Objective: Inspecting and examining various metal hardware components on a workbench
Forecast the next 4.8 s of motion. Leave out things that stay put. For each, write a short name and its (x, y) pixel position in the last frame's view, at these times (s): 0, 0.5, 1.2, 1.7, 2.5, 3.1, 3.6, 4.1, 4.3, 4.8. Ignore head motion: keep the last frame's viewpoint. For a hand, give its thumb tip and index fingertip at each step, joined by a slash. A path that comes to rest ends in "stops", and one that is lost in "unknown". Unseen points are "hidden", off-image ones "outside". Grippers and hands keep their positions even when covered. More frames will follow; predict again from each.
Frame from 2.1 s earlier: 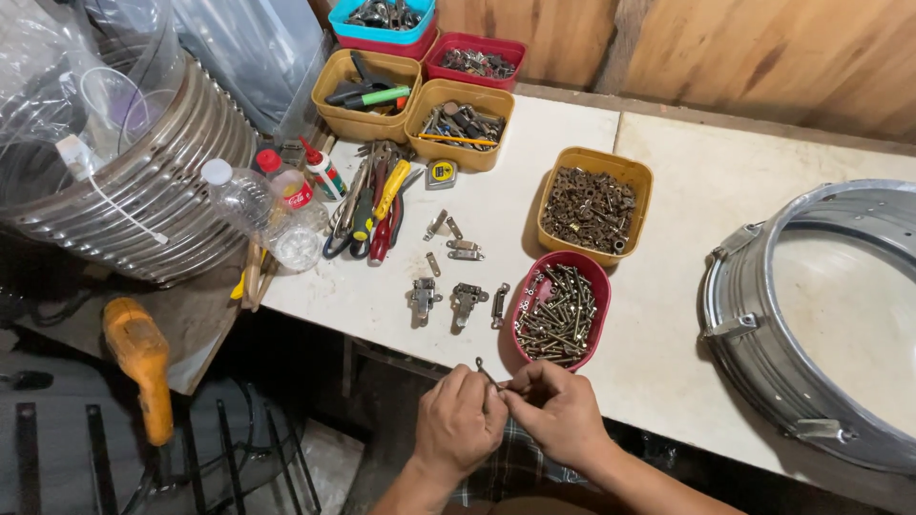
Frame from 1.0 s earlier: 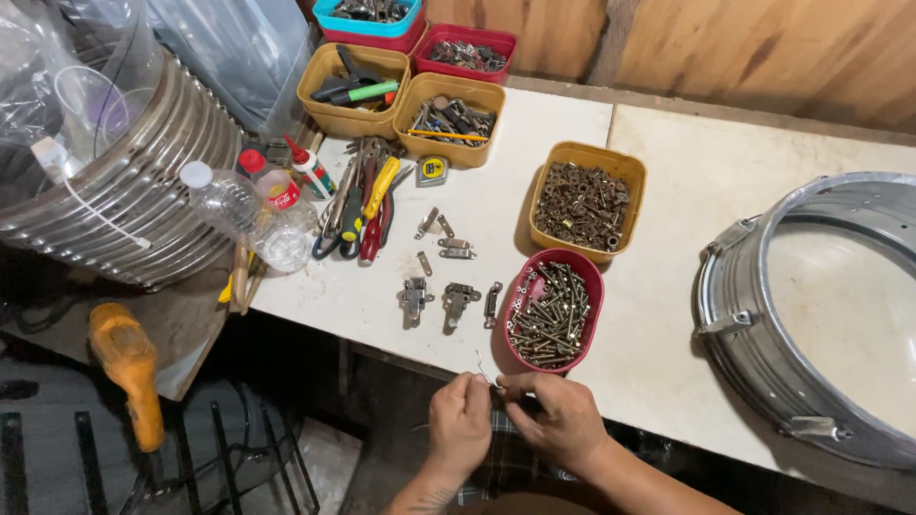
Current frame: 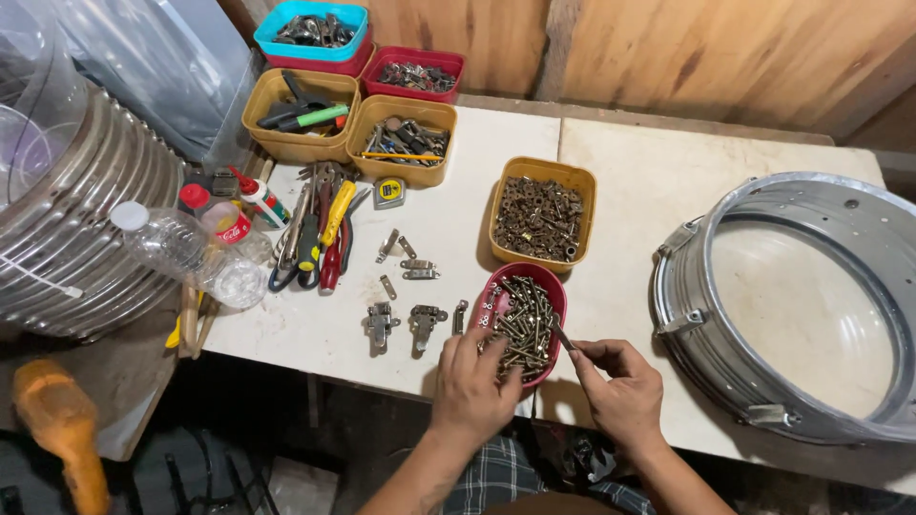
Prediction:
red oval tub of long screws: (518, 323) (533, 321) (591, 240) (577, 162) (531, 237) stops
tan tub of rusty nuts: (542, 215) (542, 215) (547, 159) (517, 97) stops
flat metal strip with end holes: (563, 338) (594, 326) (680, 353) (670, 379) (494, 348) (434, 361) (422, 324) stops
left hand: (519, 367)/(503, 338) (520, 377)/(529, 370) (598, 283)/(598, 281) (594, 204)/(589, 209) (382, 344)/(377, 330) (405, 361)/(400, 347) (406, 346)/(407, 325) (412, 354)/(407, 319) (414, 355)/(406, 319) (429, 352)/(415, 357)
right hand: (575, 354)/(580, 349) (608, 348)/(613, 340) (687, 375)/(697, 383) (681, 400)/(684, 410) (511, 361)/(518, 354) (455, 360)/(459, 354) (445, 326)/(460, 317) (445, 326)/(452, 313) (443, 325)/(451, 313) (445, 324)/(454, 323)

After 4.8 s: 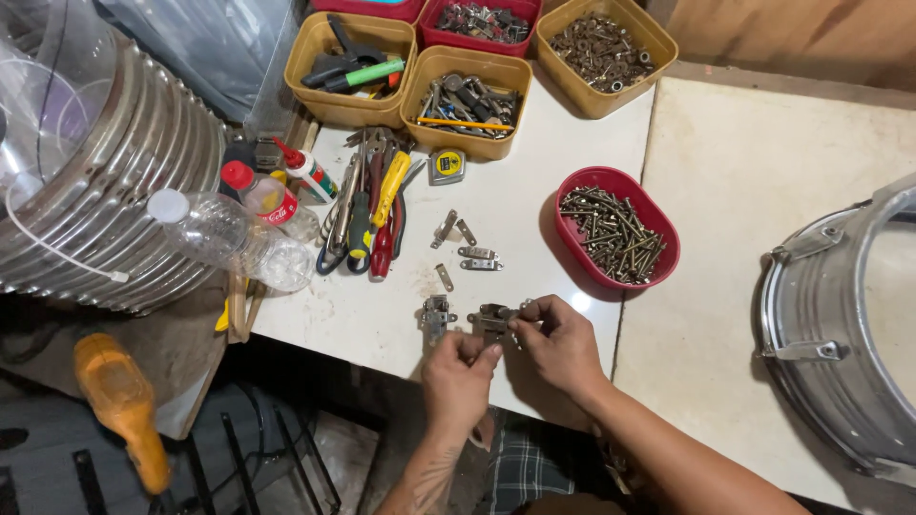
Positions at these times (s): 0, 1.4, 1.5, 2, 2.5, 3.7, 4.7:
flat metal strip with end holes: (491, 323) (608, 353) (607, 352) (612, 371) (634, 416) (529, 345) (503, 352)
dark metal snare strainer with lever: (492, 322) (613, 350) (612, 349) (609, 354) (624, 379) (489, 334) (493, 333)
left hand: (494, 351)/(479, 355) (633, 398)/(593, 428) (634, 399)/(592, 427) (623, 399)/(582, 431) (635, 425)/(589, 460) (498, 366)/(484, 362) (503, 374)/(479, 351)
right hand: (515, 322)/(525, 322) (647, 356)/(690, 370) (646, 355)/(689, 369) (651, 385)/(691, 416) (692, 467)/(723, 481) (557, 346)/(585, 353) (518, 346)/(546, 350)

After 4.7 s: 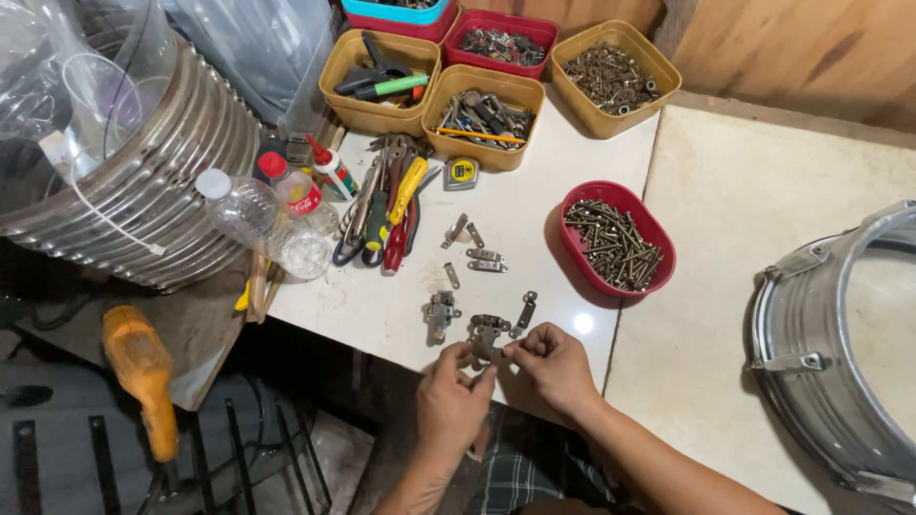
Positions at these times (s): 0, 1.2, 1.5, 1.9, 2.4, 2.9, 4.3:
flat metal strip with end holes: (495, 353) (532, 328) (545, 326) (542, 327) (573, 329) stops
bent metal bracket with end tabs: (525, 312) (525, 312) (555, 312) (547, 301) (542, 312) stops
small metal clamp plate with screws: (485, 266) (485, 266) (485, 266) (502, 280) hidden hidden hidden
left hand: (493, 373)/(472, 350) (481, 280)/(485, 277) (482, 277)/(482, 280) (484, 278)/(484, 278) (441, 309)/(448, 292) (433, 318)/(440, 306) (362, 289)/(372, 287)
right hand: (510, 349)/(535, 353) (523, 327)/(517, 318) (542, 330)/(537, 318) (539, 338)/(530, 319) (562, 330)/(557, 316) stops

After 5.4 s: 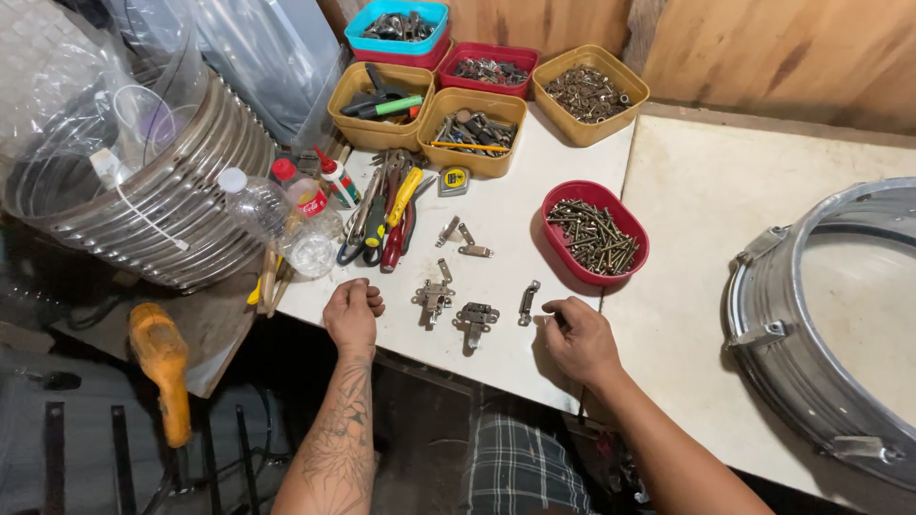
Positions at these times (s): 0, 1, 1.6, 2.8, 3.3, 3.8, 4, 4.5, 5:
bent metal bracket with end tabs: (528, 302) (528, 302) (528, 302) (553, 310) (590, 313) stops
left hand: (361, 282)/(368, 282) (361, 282)/(368, 281) (362, 281)/(367, 280) (443, 238)/(443, 225) (456, 235)/(451, 217) (477, 264)/(478, 258) (467, 262)/(484, 244) (451, 232)/(468, 225) (428, 251)/(448, 244)
right hand: (548, 318)/(544, 308) (542, 321)/(539, 310) (523, 331)/(533, 314) (569, 319)/(572, 317) (619, 335)/(621, 323) (628, 337)/(629, 327) stops

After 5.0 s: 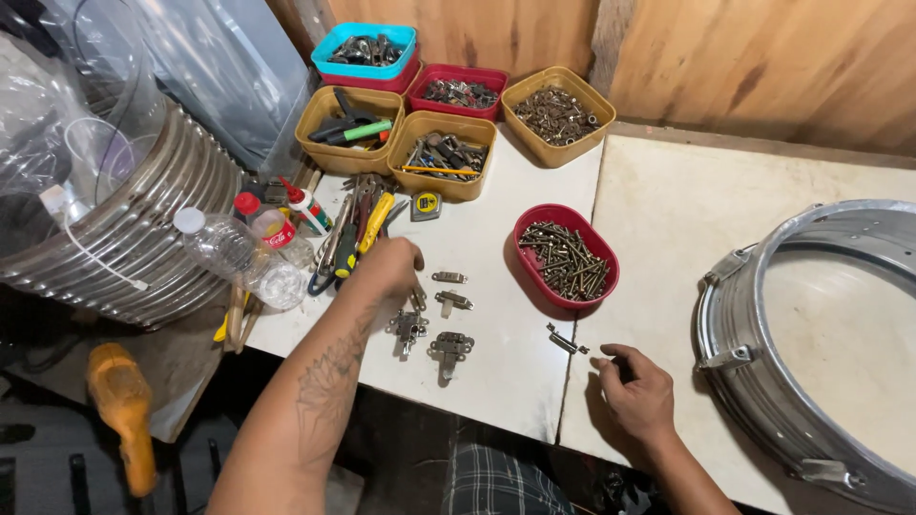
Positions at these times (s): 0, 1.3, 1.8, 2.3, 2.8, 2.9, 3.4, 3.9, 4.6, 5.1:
small metal clamp plate with screws: (454, 299) (454, 299) (454, 299) (454, 299) (454, 299) (454, 299) (454, 299) (454, 299) (468, 294) (386, 288)
thin flat metal plate: (418, 296) (552, 394) hidden hidden hidden hidden hidden hidden hidden hidden
left hand: (401, 282)/(423, 272) (545, 393)/(544, 383) (504, 386)/(497, 372) (445, 335)/(416, 301) (441, 273)/(463, 249) (440, 280)/(466, 259) (444, 300)/(470, 278) (452, 283)/(462, 240) (436, 302)/(463, 288) (393, 250)/(398, 256)
right hand: (605, 362)/(603, 351) (580, 371)/(551, 369) (538, 368)/(527, 399) (554, 364)/(538, 388) (560, 362)/(545, 397) stops

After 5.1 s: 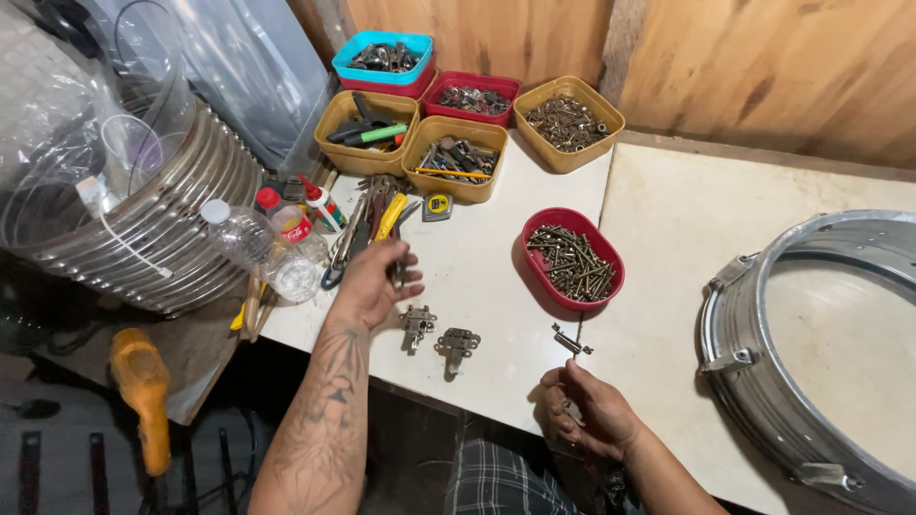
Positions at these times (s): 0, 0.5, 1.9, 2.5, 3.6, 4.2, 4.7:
dark metal snare strainer with lever: (457, 348) (471, 343) (422, 280) (397, 281) (488, 352) (464, 367) (463, 374)
silver metal snare strainer: (417, 325) (417, 312) hidden (411, 286) (506, 323) (480, 346) (480, 350)
left hand: (403, 243)/(408, 249) (505, 347)/(467, 319) (451, 278)/(436, 270) (419, 275)/(408, 275) (481, 322)/(488, 319) (454, 338)/(464, 336) (454, 346)/(464, 342)
right hand: (567, 359)/(546, 386) (570, 359)/(547, 383) (555, 359)/(537, 382) (471, 350)/(477, 349) (497, 340)/(503, 343) (661, 333)/(602, 333) (654, 347)/(631, 357)

